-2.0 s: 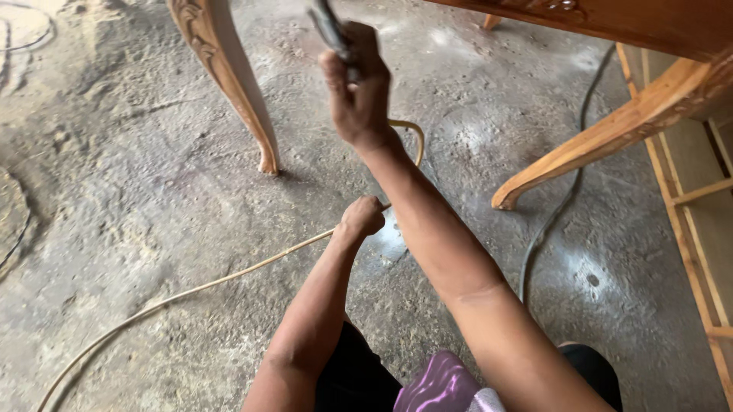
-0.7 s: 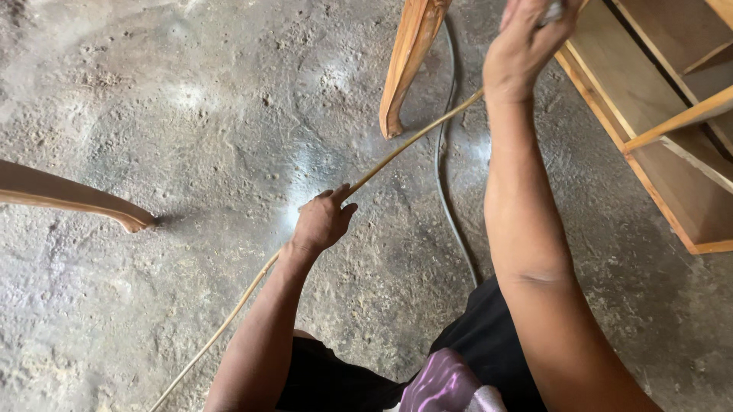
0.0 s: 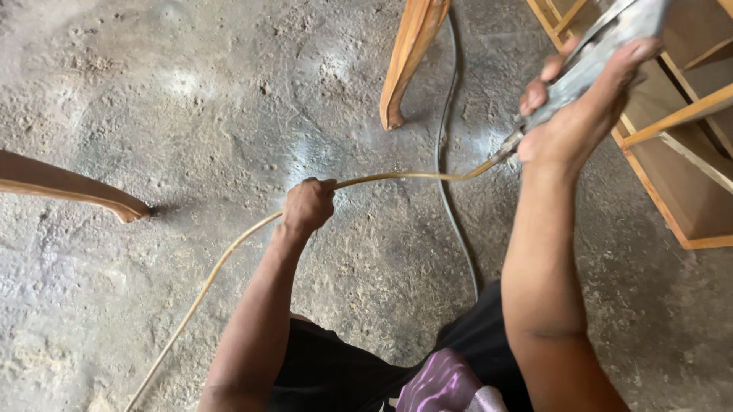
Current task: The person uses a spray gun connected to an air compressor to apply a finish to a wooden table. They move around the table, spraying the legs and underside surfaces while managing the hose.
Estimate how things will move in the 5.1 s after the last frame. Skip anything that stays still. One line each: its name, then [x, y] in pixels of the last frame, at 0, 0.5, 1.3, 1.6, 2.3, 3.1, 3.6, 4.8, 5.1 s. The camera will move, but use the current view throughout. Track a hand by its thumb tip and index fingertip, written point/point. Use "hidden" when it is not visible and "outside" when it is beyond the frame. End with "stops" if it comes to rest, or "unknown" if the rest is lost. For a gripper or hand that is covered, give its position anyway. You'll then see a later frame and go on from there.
metal spray gun with cup: [607, 48] [488, 114] [465, 115] [519, 80] [500, 95] [415, 152] [447, 128] [409, 84] [392, 61]
yellow air hose: [275, 216] [242, 219] [255, 212] [254, 211] [253, 214] [279, 240] [285, 239] [271, 188] [260, 190]
left hand: [328, 191]/[334, 186] [286, 201]/[292, 201] [295, 194]/[300, 196] [296, 183]/[301, 190] [296, 185]/[299, 194] [325, 229]/[330, 214] [331, 223]/[335, 209] [321, 175]/[317, 176] [309, 171]/[306, 173]
right hand: [645, 63]/[580, 47] [496, 129]/[460, 137] [463, 130]/[437, 142] [531, 104]/[483, 104] [510, 112]/[468, 121] [411, 176]/[408, 184] [434, 153]/[432, 158] [395, 110]/[418, 125] [369, 53]/[396, 47]

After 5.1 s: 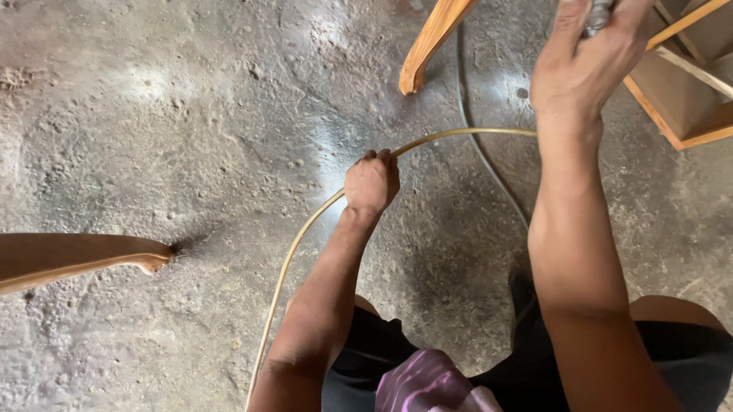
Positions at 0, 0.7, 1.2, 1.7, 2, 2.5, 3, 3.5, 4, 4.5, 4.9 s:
metal spray gun with cup: [599, 14] [405, 81] [396, 97] [470, 72] [521, 53] [601, 43] [450, 94] [615, 31] outside outside outside
yellow air hose: [339, 195] [307, 213] [313, 214] [335, 201] [343, 198] [344, 199] [338, 198] [354, 192] [423, 212] [550, 227] [545, 263]
left hand: [394, 160]/[387, 163] [350, 189]/[352, 189] [357, 194]/[357, 194] [380, 179]/[381, 180] [391, 173]/[390, 174] [385, 166]/[389, 159] [385, 183]/[381, 183] [402, 159]/[396, 163] [463, 160]/[457, 156] [559, 156]/[551, 149] [541, 173]/[528, 166]
right hand: [576, 8]/outside [390, 110]/[416, 109] [382, 123]/[406, 122] [461, 97]/[482, 99] [511, 62]/[528, 73] [589, 28]/[601, 12] [446, 129]/[463, 132] [599, 80]/[585, 77] outside outside outside

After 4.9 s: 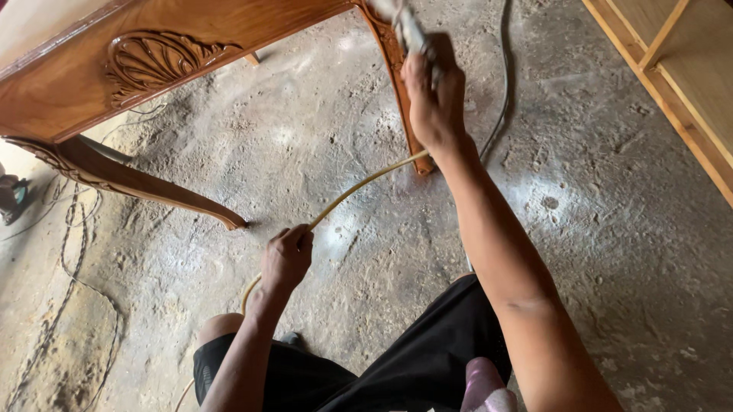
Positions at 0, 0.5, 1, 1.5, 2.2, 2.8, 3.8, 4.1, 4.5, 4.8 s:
metal spray gun with cup: [410, 29] [368, 180] [364, 192] [457, 125] [360, 112] hidden [93, 184] [130, 149] [157, 155] [52, 202]
yellow air hose: [259, 278] [239, 236] [255, 237] [242, 212] [245, 225] [205, 261] [122, 351] [135, 321] [150, 302] [130, 309]
left hand: [309, 231]/[308, 224] [356, 233]/[378, 219] [361, 248]/[380, 231] [325, 211]/[324, 190] [302, 192]/[304, 185] [274, 221]/[277, 207] [158, 310]/[154, 297] [169, 288]/[169, 277] [184, 276]/[180, 265] [166, 276]/[163, 275]
right hand: [420, 58]/[409, 68] [386, 234]/[391, 210] [384, 246]/[389, 224] [437, 178]/[437, 153] [355, 174]/[356, 148] [457, 91]/[453, 84] [107, 228]/[119, 205] [142, 201]/[165, 181] [159, 198]/[188, 172] [69, 239]/[90, 218]

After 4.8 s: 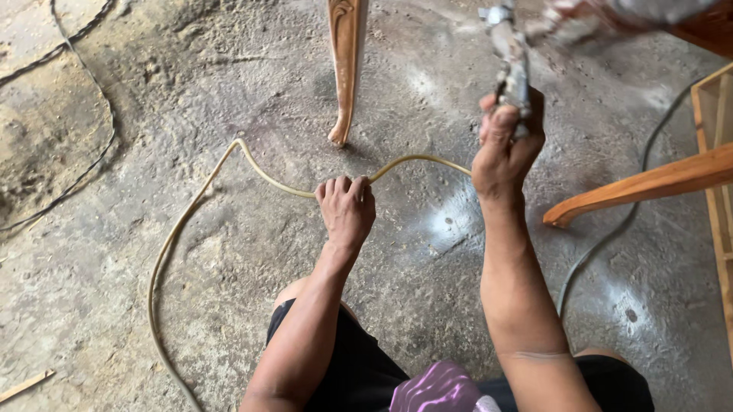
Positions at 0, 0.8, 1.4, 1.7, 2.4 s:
metal spray gun with cup: [527, 46] [400, 193] [429, 48] [413, 28] [409, 89]
yellow air hose: [292, 191] [287, 165] [262, 183] [263, 194] [267, 160]
left hand: [369, 185]/[367, 181] [399, 246]/[417, 231] [362, 188]/[347, 177] [351, 188]/[339, 176] [376, 226]/[378, 208]
right hand: [510, 114]/[493, 92] [408, 236]/[407, 228] [422, 105]/[410, 92] [404, 33]/[404, 14] [414, 117]/[430, 119]

